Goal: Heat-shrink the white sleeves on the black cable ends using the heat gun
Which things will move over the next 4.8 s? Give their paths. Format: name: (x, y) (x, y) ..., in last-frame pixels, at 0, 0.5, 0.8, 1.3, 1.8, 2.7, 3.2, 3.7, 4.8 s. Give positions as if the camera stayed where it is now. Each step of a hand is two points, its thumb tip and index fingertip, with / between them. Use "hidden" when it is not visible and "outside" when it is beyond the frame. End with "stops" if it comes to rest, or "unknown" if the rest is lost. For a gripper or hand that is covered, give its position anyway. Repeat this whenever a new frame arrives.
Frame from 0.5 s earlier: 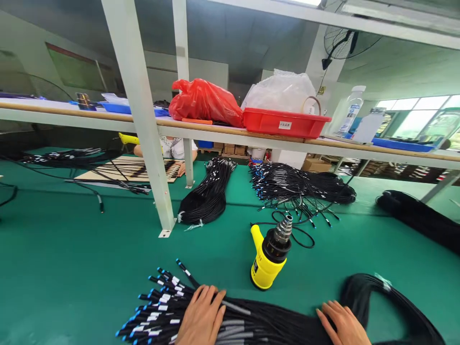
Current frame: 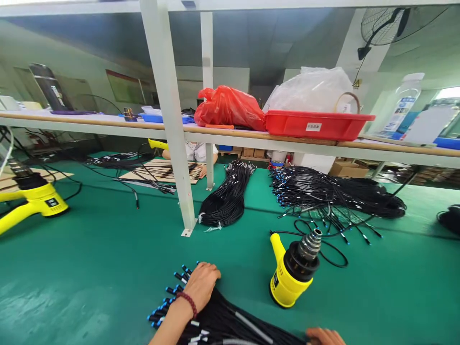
bundle of black cables with blue tips: (248, 331) (259, 337) hidden hidden hidden hidden hidden hidden hidden
black cable with white sleeve: hidden (198, 279) (235, 298) (359, 265) (329, 231) (320, 225) stops
left hand: (211, 281)/(220, 281) (199, 279)/(199, 284) (235, 298)/(228, 307) (352, 267)/(326, 266) (310, 221)/(302, 240) (307, 216)/(294, 230) (307, 217)/(300, 226) (305, 213)/(295, 231) (307, 213)/(297, 230)

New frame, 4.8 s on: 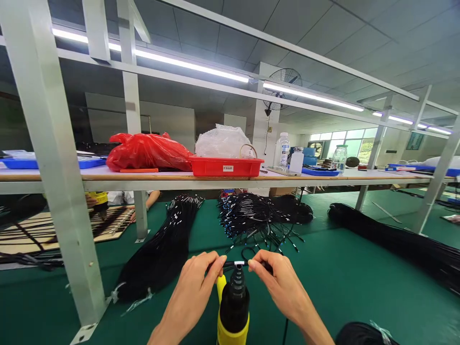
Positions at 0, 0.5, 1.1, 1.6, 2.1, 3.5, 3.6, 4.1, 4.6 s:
yellow and black heat gun: (234, 310) (234, 310) (234, 310) (234, 310) (234, 310) (234, 318) (233, 321) (215, 324) (217, 333)
left hand: (226, 257)/(220, 279) (224, 254)/(216, 283) (230, 258)/(230, 266) (230, 260)/(231, 256) (230, 260)/(234, 260) outside/(222, 317) outside/(219, 318) outside/(204, 322) outside/(211, 324)
right hand: (250, 260)/(254, 278) (249, 258)/(254, 282) (252, 259)/(253, 277) (251, 259)/(250, 269) (251, 258)/(250, 265) outside/(232, 329) outside/(229, 335) outside/(224, 332) outside

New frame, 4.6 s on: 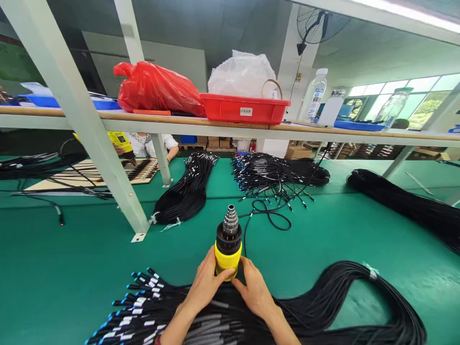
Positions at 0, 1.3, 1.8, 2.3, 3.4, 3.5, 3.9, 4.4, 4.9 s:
yellow and black heat gun: (229, 245) (215, 257) stops
black cable with white sleeve: hidden (240, 272) (278, 246) hidden hidden hidden hidden hidden hidden
black cable with white sleeve: hidden hidden hidden (246, 271) (233, 216) (232, 216) (233, 213) stops
left hand: (230, 266)/(224, 243) (200, 291)/(204, 294) unknown
right hand: (238, 279)/(236, 259) (272, 278)/(269, 274) (321, 271)/(312, 241) (263, 273)/(264, 285) (244, 213)/(255, 223) (243, 212)/(253, 222) (243, 209)/(252, 219) (243, 210)/(251, 219) (245, 208)/(243, 222)

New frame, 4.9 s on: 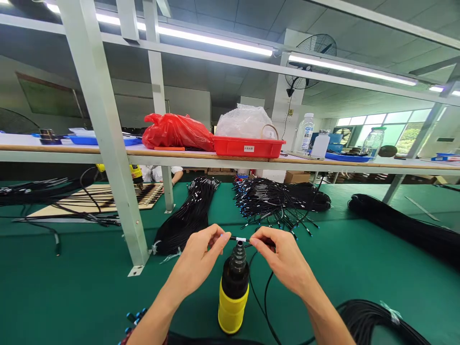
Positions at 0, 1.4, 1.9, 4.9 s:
left hand: (230, 232)/(226, 250) (231, 235)/(228, 248) (230, 235)/(225, 248) (199, 279)/(210, 256)

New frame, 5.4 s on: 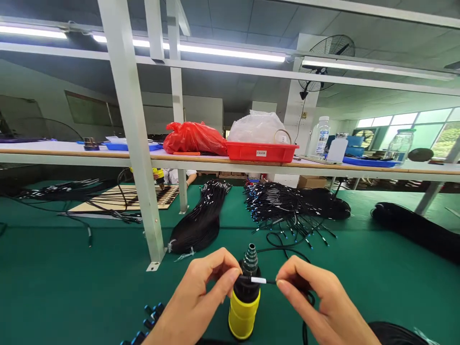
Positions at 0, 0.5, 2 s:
black cable with white sleeve: (258, 280) (256, 261) (255, 242)
left hand: (240, 266)/(237, 287) (243, 257)/(244, 263) (245, 241)/(249, 242)
right hand: (281, 278)/(284, 298) (269, 257)/(273, 272) (265, 241)/(268, 249)

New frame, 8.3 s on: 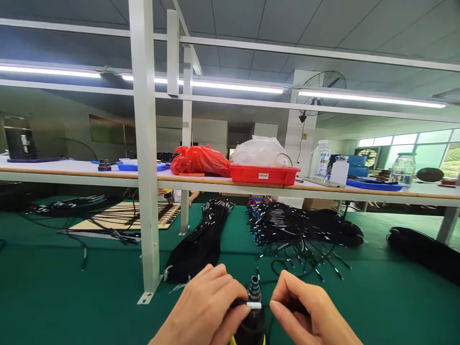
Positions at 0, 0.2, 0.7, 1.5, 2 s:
black cable with white sleeve: (254, 305) (255, 294) (257, 278) (257, 275) (255, 273)
left hand: (246, 301)/(244, 307) (244, 292)/(232, 304) (243, 267)/(233, 288) (245, 264)/(232, 285) (243, 263)/(236, 286)
right hand: (267, 306)/(282, 319) (267, 289)/(280, 302) (268, 276)/(281, 288) (267, 273)/(278, 285) (268, 273)/(269, 293)

